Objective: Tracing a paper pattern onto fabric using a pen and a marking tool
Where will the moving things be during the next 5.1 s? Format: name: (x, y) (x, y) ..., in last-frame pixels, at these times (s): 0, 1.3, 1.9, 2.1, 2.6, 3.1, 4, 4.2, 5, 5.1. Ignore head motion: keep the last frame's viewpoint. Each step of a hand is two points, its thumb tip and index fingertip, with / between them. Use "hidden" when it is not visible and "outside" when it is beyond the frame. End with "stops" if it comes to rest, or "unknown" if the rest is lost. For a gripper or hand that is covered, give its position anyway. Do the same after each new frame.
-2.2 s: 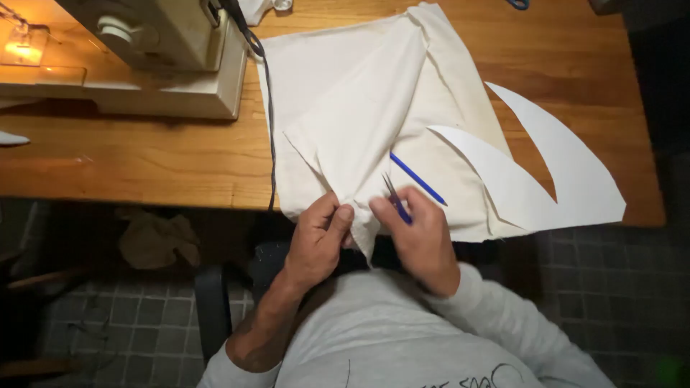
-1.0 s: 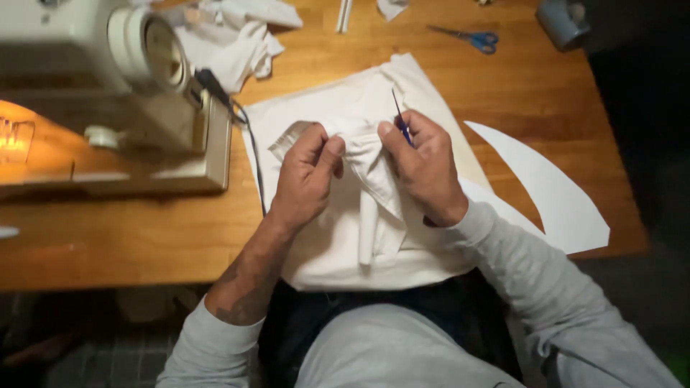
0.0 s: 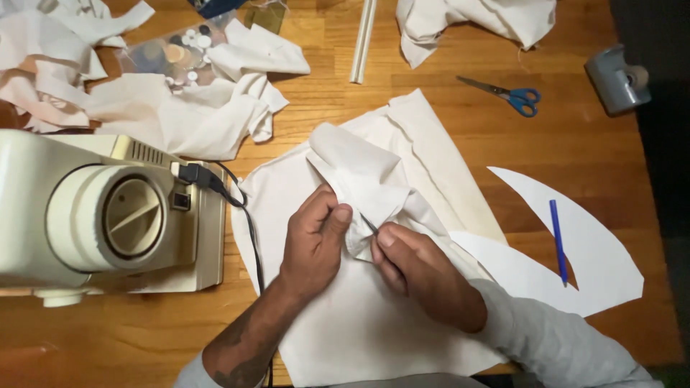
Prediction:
blue thread snips: (374, 230) (374, 238) (373, 233) (374, 236) (375, 229) (372, 225) (426, 185) (407, 193) (413, 186) (416, 187)
left hand: (346, 205)/(342, 227) (351, 218)/(355, 227) (367, 229)/(358, 240) (362, 229)/(353, 242) (365, 229)/(360, 237) (364, 227)/(363, 220) (377, 229)/(362, 233) (376, 235)/(359, 241) (346, 205)/(347, 227) (344, 206)/(348, 228)
right hand: (380, 231)/(385, 270) (382, 243)/(383, 276) (380, 239)/(393, 267) (375, 247)/(380, 264) (380, 241)/(378, 254) (380, 238)/(380, 256) (411, 190)/(408, 192) (380, 200)/(389, 201) (388, 186)/(391, 157) (389, 186)/(393, 157)

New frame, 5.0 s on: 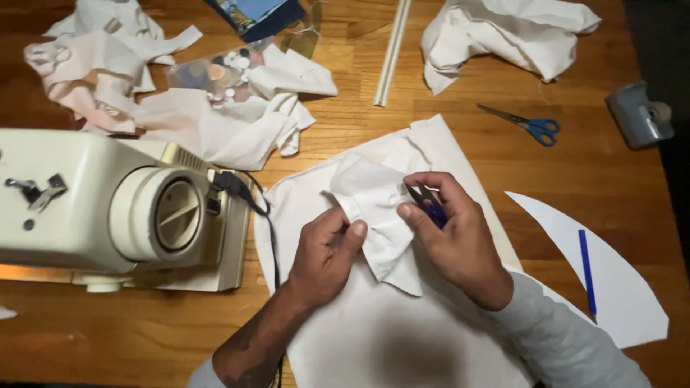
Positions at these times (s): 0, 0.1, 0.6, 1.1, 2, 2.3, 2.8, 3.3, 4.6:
blue thread snips: (428, 205) (431, 206) (407, 229) (424, 221) (388, 241) (386, 243) (383, 241) hidden (418, 229)
left hand: (362, 219)/(362, 240) (361, 219)/(363, 241) (373, 225)/(369, 244) (362, 227)/(360, 252) (362, 232)/(353, 250) (363, 232)/(356, 249) (365, 234)/(362, 248) (361, 233)/(362, 244) (366, 239)/(370, 255)
right hand: (404, 204)/(409, 176) (405, 204)/(410, 177) (376, 230)/(383, 230) (393, 213)/(394, 219) (401, 243)/(387, 274) (394, 243)/(391, 280) (390, 241)/(392, 277) (400, 238)/(399, 275) (430, 237)/(425, 259)

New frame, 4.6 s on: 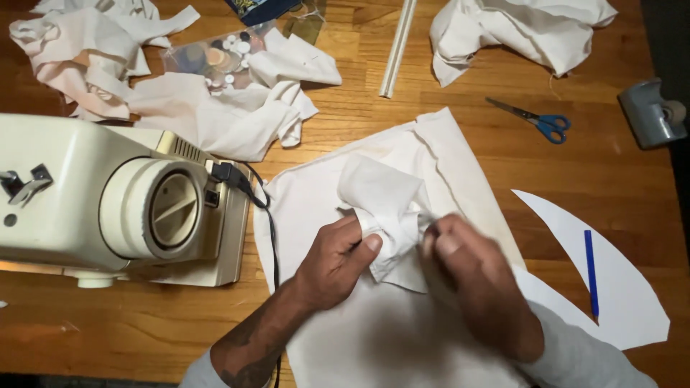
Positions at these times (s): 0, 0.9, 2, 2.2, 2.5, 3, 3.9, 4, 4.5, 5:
blue thread snips: (428, 228) (388, 246) (430, 220) (435, 222) (392, 258) (389, 251) (385, 246) stops
left hand: (374, 238)/(377, 253) (376, 245)/(373, 259) (374, 238)/(366, 258) (381, 242)/(369, 258) (369, 241)/(358, 258) (365, 238)/(356, 258) (368, 238)/(358, 263) stops
right hand: (440, 237)/(434, 259) (396, 255)/(410, 286) (405, 223)/(431, 244) (418, 230)/(441, 249) (404, 260)/(437, 292) (396, 260)/(424, 289) (391, 260)/(414, 284) stops

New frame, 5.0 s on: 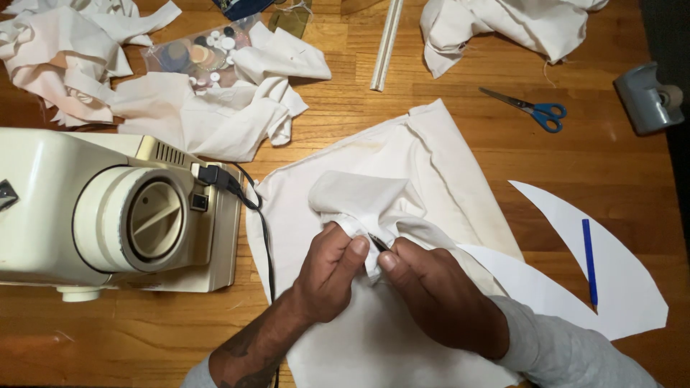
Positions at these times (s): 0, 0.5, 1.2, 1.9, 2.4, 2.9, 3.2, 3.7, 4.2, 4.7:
blue thread snips: (379, 245) (380, 244) (381, 243) (380, 243) (379, 241) (383, 239) (429, 227) (409, 222) (412, 219) (416, 226)
left hand: (362, 240)/(354, 265) (364, 242)/(353, 266) (365, 241)/(356, 264) (364, 241)/(355, 265) (364, 239)/(365, 267) (363, 239)/(366, 266) (368, 240)/(362, 260) (375, 238)/(358, 271) (377, 237)/(360, 268) (366, 230)/(362, 246)
right hand: (387, 259)/(413, 282) (387, 257)/(414, 281) (386, 259)/(410, 280) (385, 257)/(406, 277) (386, 256)/(408, 278) (386, 253)/(408, 273) (399, 239)/(410, 235) (393, 229)/(400, 240) (395, 230)/(405, 241) (400, 235)/(415, 250)

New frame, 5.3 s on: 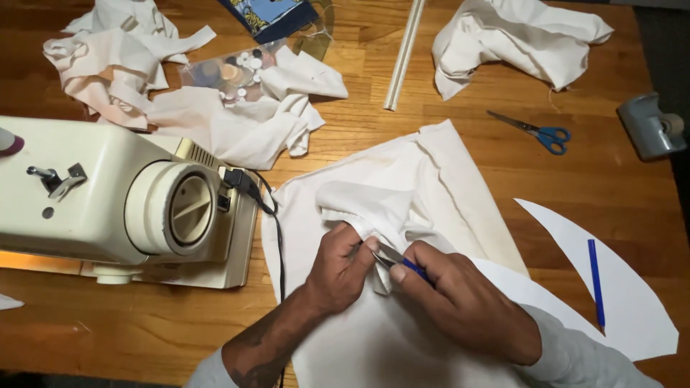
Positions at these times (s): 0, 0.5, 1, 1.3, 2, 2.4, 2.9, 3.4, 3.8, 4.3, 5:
blue thread snips: (401, 262) (399, 252) (393, 249) (392, 247) (394, 249) (393, 249) (402, 252) (399, 251) (397, 250) (392, 246) (406, 240)
left hand: (374, 241)/(373, 253) (373, 240)/(370, 255) (373, 241)/(367, 260) (373, 240)/(366, 265) (372, 242)/(365, 260) (378, 247)/(371, 264) (373, 241)/(364, 260) (378, 247)/(372, 263) (377, 244)/(374, 261) (377, 242)/(365, 265) (364, 234)/(358, 253)
right hand: (395, 270)/(418, 290) (394, 262)/(418, 281) (394, 262)/(411, 279) (393, 261)/(412, 279) (391, 261)/(412, 281) (394, 262)/(412, 281) (393, 261)/(417, 277) (392, 260)/(414, 277) (392, 259)/(413, 276) (393, 259)/(414, 275) (408, 250)/(433, 270)

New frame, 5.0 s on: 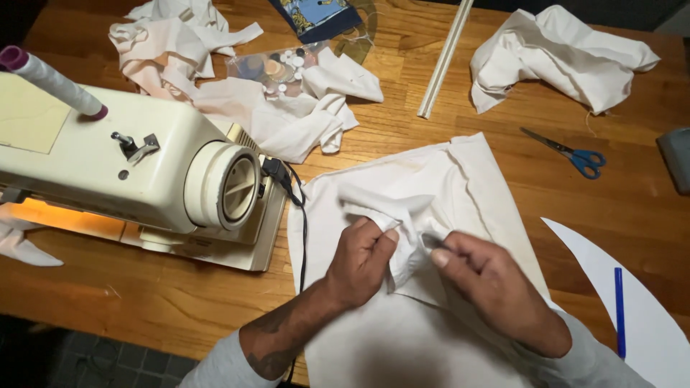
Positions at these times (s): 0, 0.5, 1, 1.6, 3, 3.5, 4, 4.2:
blue thread snips: (433, 244) (446, 249) (461, 241) (452, 229) (430, 256) stops
left hand: (392, 233)/(383, 252) (415, 262)/(406, 265) (413, 249)/(393, 268) (407, 237)/(418, 233) (412, 245)/(406, 257) (411, 243)/(404, 260) (412, 245)/(419, 246) (413, 244)/(411, 256)
right hand: (434, 254)/(458, 276) (420, 252)/(426, 259) (443, 241)/(450, 254) (464, 240)/(447, 245) (422, 260)/(432, 274) (422, 259)/(435, 275) stops

